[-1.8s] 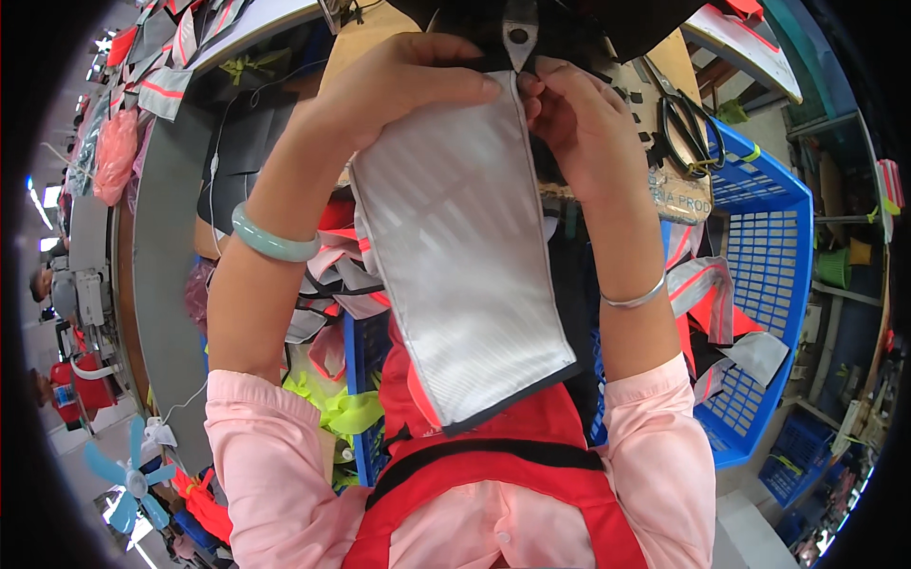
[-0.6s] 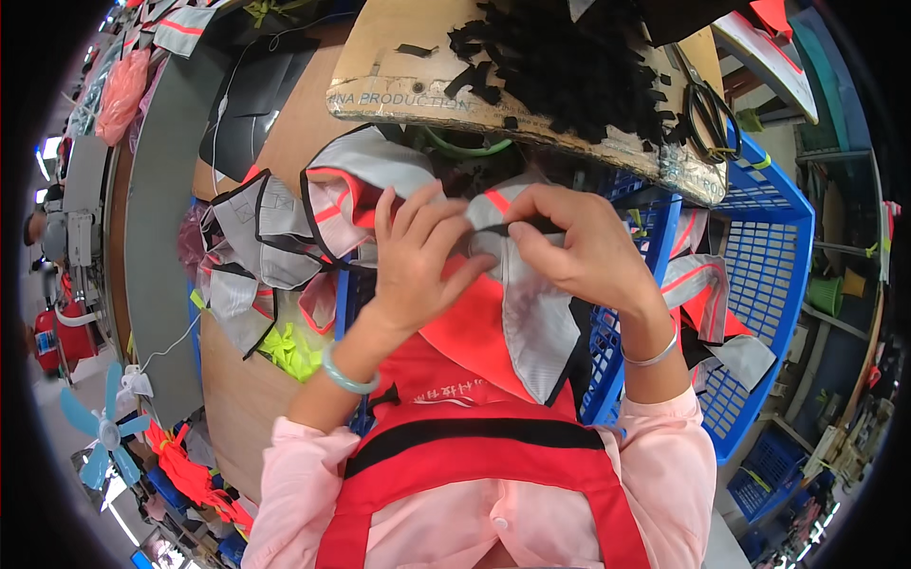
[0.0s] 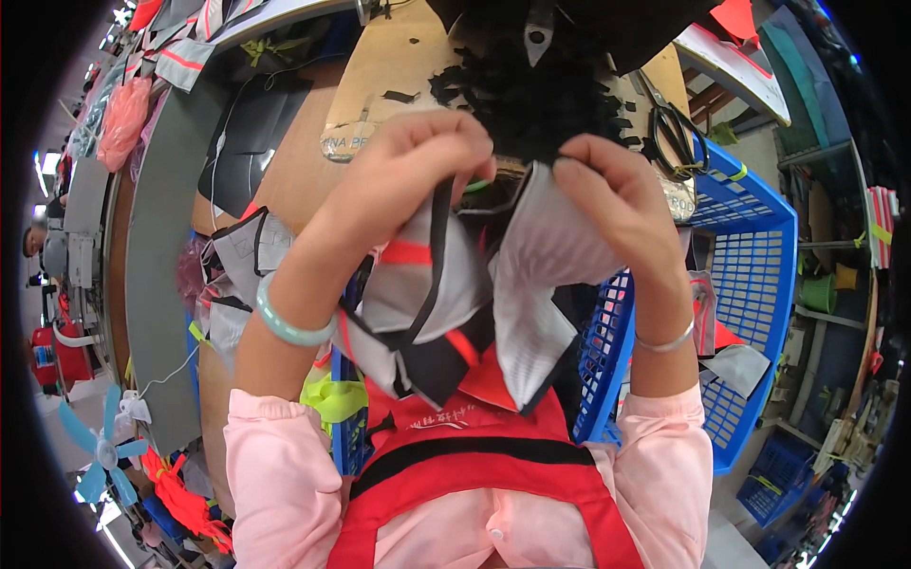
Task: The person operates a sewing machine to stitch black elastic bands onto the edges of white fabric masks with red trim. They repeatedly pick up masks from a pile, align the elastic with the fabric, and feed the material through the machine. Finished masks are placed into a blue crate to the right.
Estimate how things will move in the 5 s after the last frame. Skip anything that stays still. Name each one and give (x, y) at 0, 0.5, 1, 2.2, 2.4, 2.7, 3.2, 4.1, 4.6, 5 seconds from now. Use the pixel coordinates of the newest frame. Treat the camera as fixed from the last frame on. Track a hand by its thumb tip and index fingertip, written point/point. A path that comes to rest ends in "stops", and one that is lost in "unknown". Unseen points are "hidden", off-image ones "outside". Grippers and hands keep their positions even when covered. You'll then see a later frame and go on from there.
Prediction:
white-lined red fabric panel: (538, 277) (546, 218) (553, 208) (702, 305) stops
white-lined black panel with orange zipper: (434, 306) (448, 246) (452, 233) (441, 350) (466, 290) (458, 265) (434, 220) (444, 211) (451, 250) (490, 300)
grey panel with orange zipper: (373, 341) (385, 298) (381, 287) hidden hidden hidden hidden hidden hidden (401, 315)
left hand: (481, 143)/(481, 164) (493, 68)/(495, 82) (483, 43)/(483, 61) (468, 295)/(490, 307) (472, 217)/(471, 188) (497, 173)/(485, 152) (487, 122)/(479, 105) (489, 68)/(487, 71) (481, 188)/(474, 177) (507, 244)/(500, 247)
right hand: (562, 168)/(558, 178) (564, 90)/(558, 106) (570, 78)/(562, 91) (470, 340)/(454, 292) (489, 257)/(480, 233) (533, 201)/(536, 160) (553, 105)/(549, 118) (576, 69)/(557, 71) (516, 202)/(508, 185) (583, 240)/(620, 174)

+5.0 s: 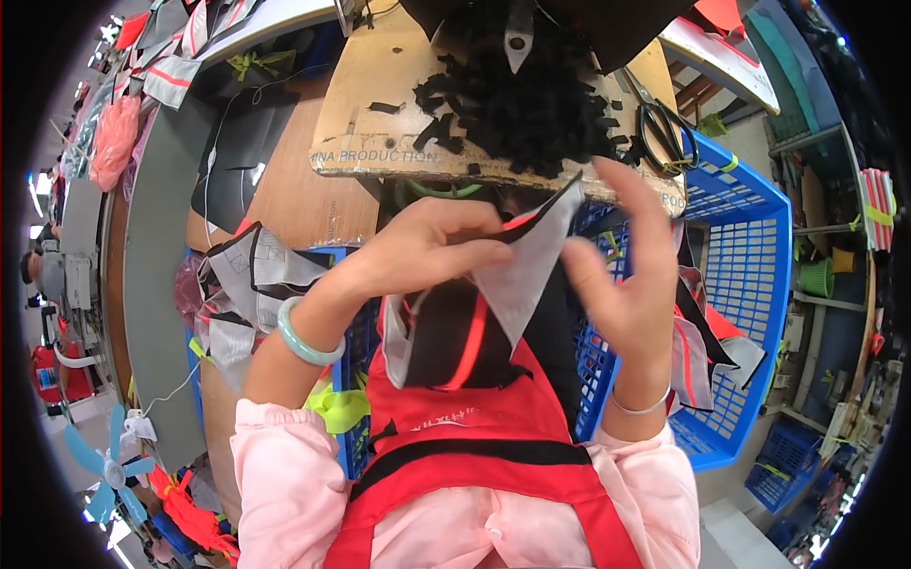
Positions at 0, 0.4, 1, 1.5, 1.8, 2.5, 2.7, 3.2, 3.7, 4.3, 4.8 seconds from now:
white-lined black panel with orange zipper: (484, 306) (460, 336) (471, 307) (454, 267) (444, 254) (458, 309) (458, 309) (458, 309) (458, 309) hidden hidden
grey panel with orange zipper: (396, 327) (361, 337) (375, 276) (394, 161) (400, 136) (451, 241) (457, 231) (449, 205) (452, 194) (458, 236) (536, 310)
left hand: (496, 251)/(490, 254) (493, 244)/(498, 236) (471, 147)/(477, 164) (461, 74)/(478, 80) (468, 70)/(490, 60) (493, 158)/(489, 154) (491, 136)/(489, 126) (490, 102)/(486, 91) (491, 82)/(487, 74) (494, 163)/(500, 143) (526, 229)/(527, 214)
right hand: (572, 244)/(606, 176) (497, 255)/(511, 213) (546, 160)/(544, 170) (540, 88)/(537, 99) (542, 76)/(537, 90) (524, 149)/(521, 152) (534, 127)/(530, 131) (530, 87)/(522, 101) (533, 77)/(520, 82) (501, 208)/(488, 200) (509, 280)/(535, 188)

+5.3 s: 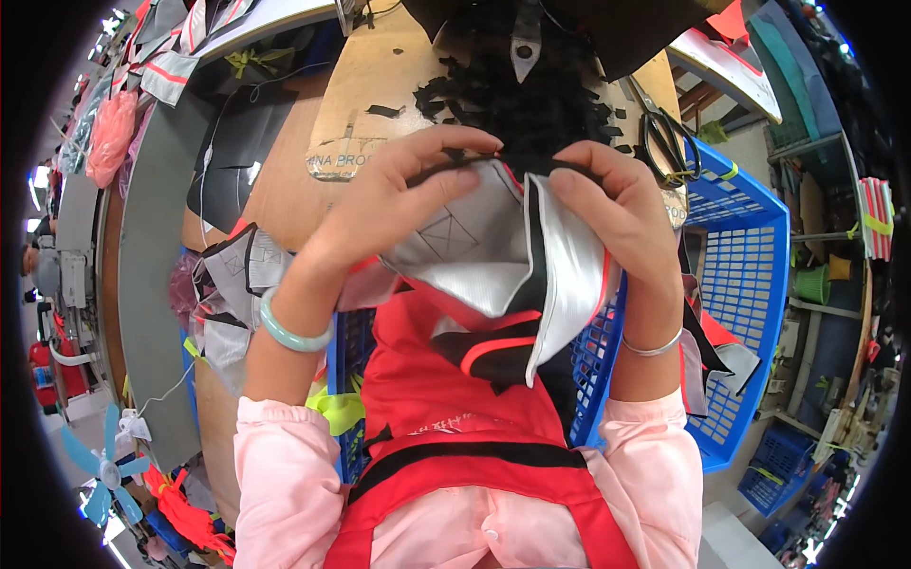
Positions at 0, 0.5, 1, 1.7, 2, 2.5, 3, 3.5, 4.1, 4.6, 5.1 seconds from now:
grey panel with orange zipper: (572, 270) (561, 204) (572, 185) hidden hidden hidden hidden hidden hidden hidden hidden
red-black panel with cross-stitched white lining: (463, 256) (448, 210) (450, 203) (474, 299) (434, 294) (420, 255) (420, 231) (424, 237) (498, 314) (536, 326) (525, 272)
pinkish-grey panel with orange zipper: (363, 284) (346, 239) (344, 236) hidden hidden hidden hidden hidden (421, 294) (455, 302) (428, 229)
left hand: (474, 185)/(490, 155) (465, 101)/(468, 102) (474, 78)/(474, 81) (475, 194)/(467, 174) (468, 207)/(457, 168) (478, 133)/(461, 120) (475, 92)/(472, 102) (453, 98)/(453, 106) (451, 251)/(432, 266) (459, 233)/(462, 220) (469, 101)/(464, 105)
right hand: (556, 182)/(546, 180) (543, 116)/(532, 117) (554, 96)/(536, 99) (487, 259)/(486, 247) (544, 177)/(523, 159) (535, 117)/(531, 127) (543, 91)/(536, 104) (565, 95)/(548, 96) (592, 248)/(604, 205) (542, 231)/(542, 221) (546, 123)/(543, 126)

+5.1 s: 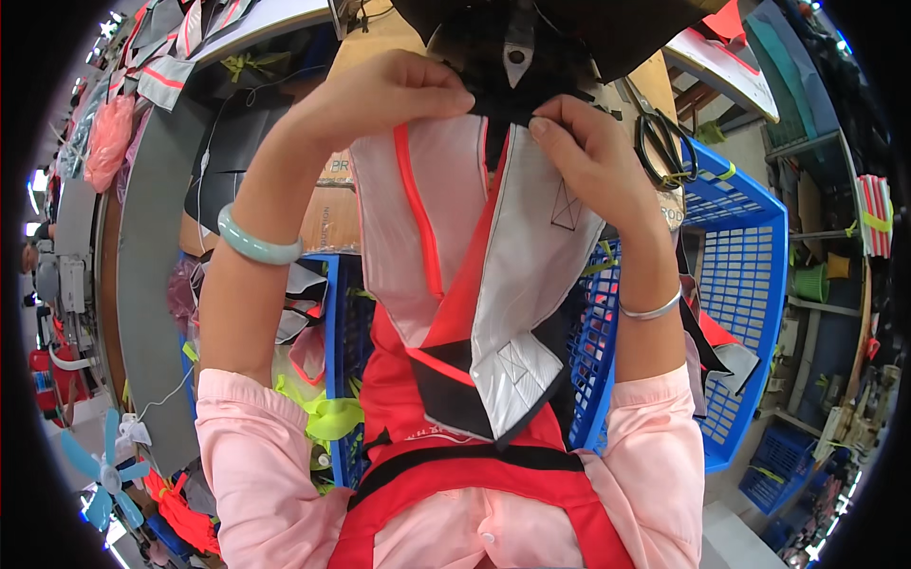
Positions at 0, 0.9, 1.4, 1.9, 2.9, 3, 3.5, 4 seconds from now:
red-black panel with cross-stitched white lining: (520, 277) (518, 309) (456, 359) stops
pinkish-grey panel with orange zipper: (423, 235) (420, 234) (454, 276) (458, 256) (490, 285) (512, 292) (537, 290) (537, 271)
left hand: (462, 106)/(458, 109) (435, 102)/(435, 104) (486, 159)/(481, 137) (479, 107)/(473, 92) (459, 179)/(466, 160) (438, 178)/(445, 174) (488, 122)/(485, 124) (488, 94)/(491, 100)
right hand: (541, 127)/(538, 130) (537, 210)/(531, 201) (525, 136)/(526, 140) (527, 98)/(519, 110) (532, 222)/(515, 209) (572, 226)/(553, 216) (606, 188)/(592, 179) (612, 164)/(596, 158)

